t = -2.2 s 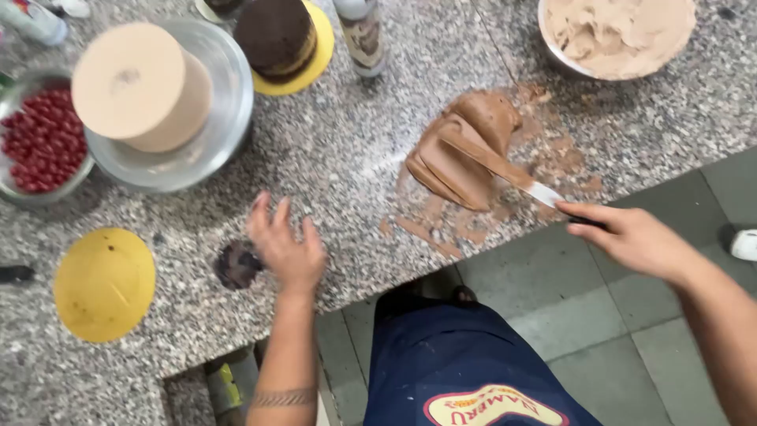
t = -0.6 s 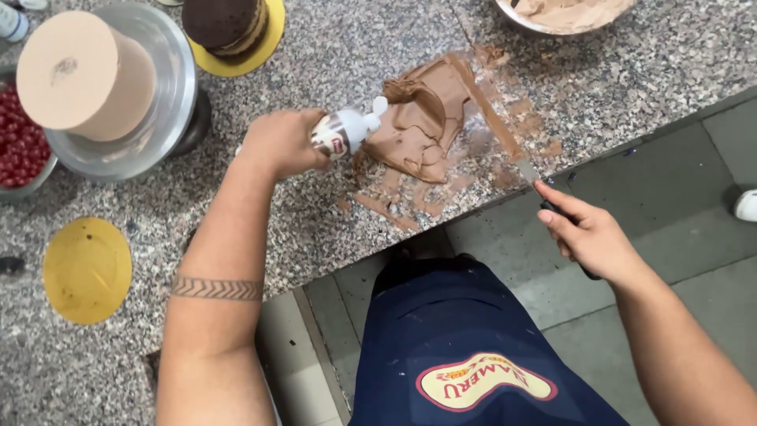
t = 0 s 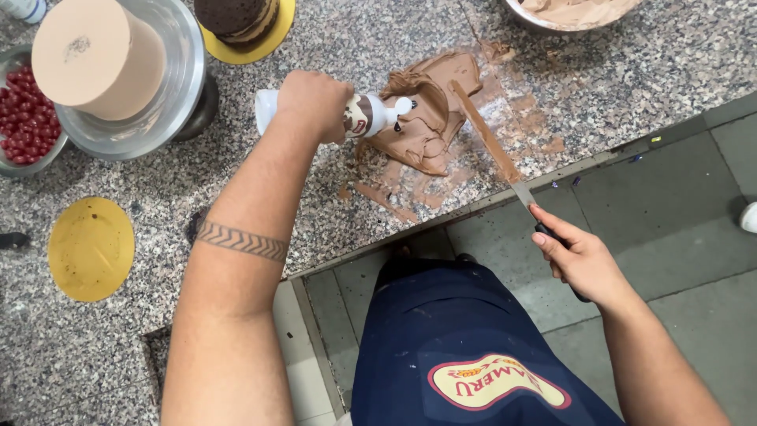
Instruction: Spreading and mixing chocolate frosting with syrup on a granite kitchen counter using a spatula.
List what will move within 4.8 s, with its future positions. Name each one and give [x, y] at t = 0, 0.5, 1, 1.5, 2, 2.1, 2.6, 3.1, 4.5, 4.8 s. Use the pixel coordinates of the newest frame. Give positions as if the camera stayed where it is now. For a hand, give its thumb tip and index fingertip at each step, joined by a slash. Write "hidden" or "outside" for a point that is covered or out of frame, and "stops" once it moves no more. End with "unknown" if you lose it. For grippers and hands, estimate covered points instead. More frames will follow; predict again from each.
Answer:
metal spatula with black handle: [516, 183] [516, 183] [517, 185] [519, 185] [519, 185] [519, 185] [526, 189] [524, 183] [488, 162] [490, 168]
white syrup bottle with brown label: [331, 115] [329, 113] [331, 111] [334, 111] [334, 110] [333, 110] [341, 109] [330, 110] [341, 48] [341, 48]
left hand: [336, 138]/[340, 107] [333, 137]/[340, 106] [332, 130]/[342, 104] [332, 130]/[342, 106] [334, 127]/[343, 104] [333, 125]/[342, 102] [346, 114]/[348, 106] [337, 129]/[342, 103] [224, 259]/[202, 260] [221, 274]/[204, 281]
right hand: [535, 239]/[532, 209] [534, 239]/[531, 210] [533, 239]/[531, 209] [535, 240]/[533, 209] [536, 240]/[533, 211] [535, 240]/[533, 211] [542, 241]/[539, 211] [544, 239]/[542, 209] [512, 205]/[506, 177] [522, 221]/[511, 194]

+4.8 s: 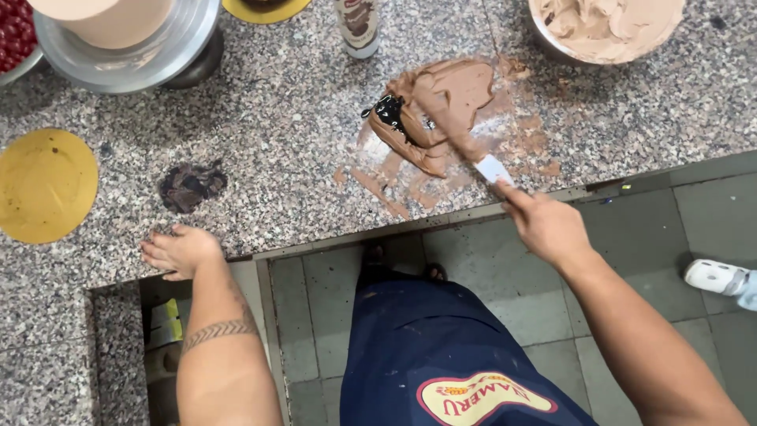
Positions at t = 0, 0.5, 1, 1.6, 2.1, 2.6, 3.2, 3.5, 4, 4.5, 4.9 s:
metal spatula with black handle: [480, 160] [494, 151] [518, 162] [460, 172] [477, 159] [493, 158] [501, 164] [498, 161] [458, 178] [480, 189] [539, 191]
left hand: [176, 226]/[153, 231] [171, 220]/[159, 220] [178, 219]/[163, 219] [181, 217]/[163, 217] [184, 219]/[166, 220] [184, 219]/[164, 220] [193, 212]/[164, 215] [203, 206]/[170, 204] [209, 204]/[176, 198] stops
right hand: [502, 214]/[495, 188] [510, 199]/[505, 176] [542, 214]/[535, 187] [499, 224]/[485, 196] [505, 198]/[501, 175] [524, 205]/[512, 181] [519, 212]/[517, 189] [506, 211]/[510, 186] [476, 223]/[480, 200] [504, 248]/[512, 213] [555, 250]/[559, 229]

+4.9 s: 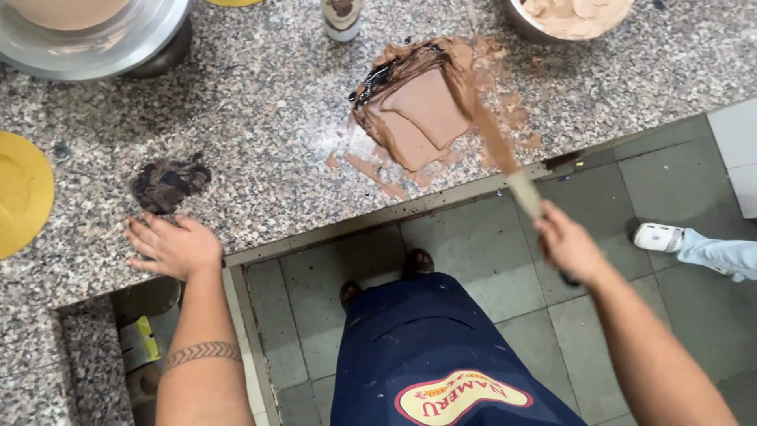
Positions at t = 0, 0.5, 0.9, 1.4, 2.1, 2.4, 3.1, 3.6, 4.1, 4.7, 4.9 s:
metal spatula with black handle: [515, 173] [461, 159] [507, 158] [451, 159] [504, 99] [508, 107] [440, 154] [419, 179] [445, 144] [442, 161] [476, 135]
right hand: [536, 224]/[534, 205] [494, 206]/[484, 177] [527, 203]/[527, 183] [488, 199]/[473, 174] [519, 139]/[518, 117] [526, 145]/[520, 126] [484, 198]/[462, 170] [448, 236]/[445, 198] [472, 184]/[461, 165] [468, 208]/[461, 184] [492, 179]/[487, 156]

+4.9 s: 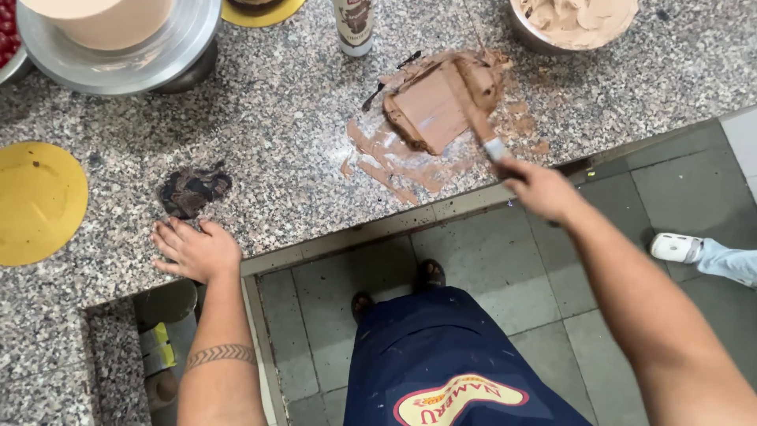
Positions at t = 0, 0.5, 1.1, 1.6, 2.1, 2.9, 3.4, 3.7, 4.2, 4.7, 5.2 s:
metal spatula with black handle: [488, 140] [446, 161] [524, 117] [466, 156] [483, 140] [492, 147] [517, 143] [558, 151] [448, 166] [539, 141] [463, 197]
right hand: [505, 183]/[499, 160] [475, 202]/[464, 183] [538, 159]/[539, 130] [489, 195]/[480, 173] [507, 182]/[497, 162] [517, 191]/[510, 171] [549, 190]/[546, 172] [576, 190]/[572, 172] [476, 215]/[470, 187] [562, 178]/[557, 161] [494, 235]/[485, 218]

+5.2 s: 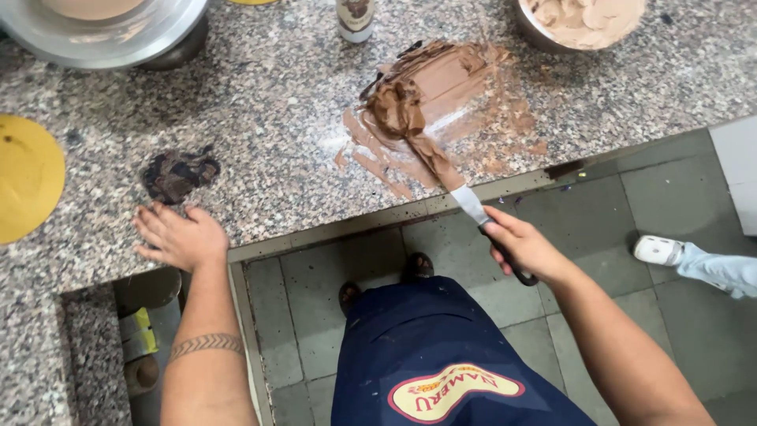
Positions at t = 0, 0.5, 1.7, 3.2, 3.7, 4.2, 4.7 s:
metal spatula with black handle: [459, 189] [464, 154] [469, 164] [480, 125] [437, 166] [489, 118] [476, 132]
right hand: [488, 228]/[479, 211] [511, 207]/[502, 182] [496, 222]/[494, 188] [496, 162]/[490, 141] [462, 202]/[456, 180] [502, 153]/[498, 135] [492, 180]/[487, 161]

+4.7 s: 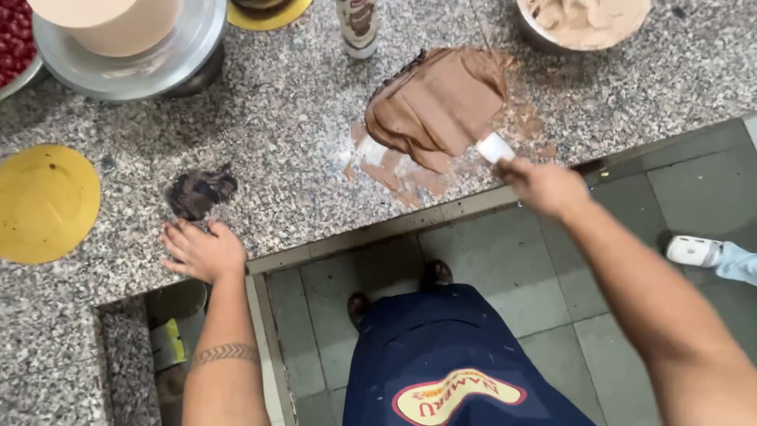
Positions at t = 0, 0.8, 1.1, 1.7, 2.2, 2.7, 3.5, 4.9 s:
metal spatula with black handle: [486, 141] [475, 154] [525, 114] [487, 167] [568, 140] [453, 207] [543, 140] [533, 133]
right hand: [505, 188]/[499, 169] [495, 194]/[491, 174] [537, 153]/[534, 134] [522, 220]/[513, 183] [592, 178]/[583, 162] [494, 247]/[482, 226] [554, 171]/[551, 154] [548, 171]/[544, 150]

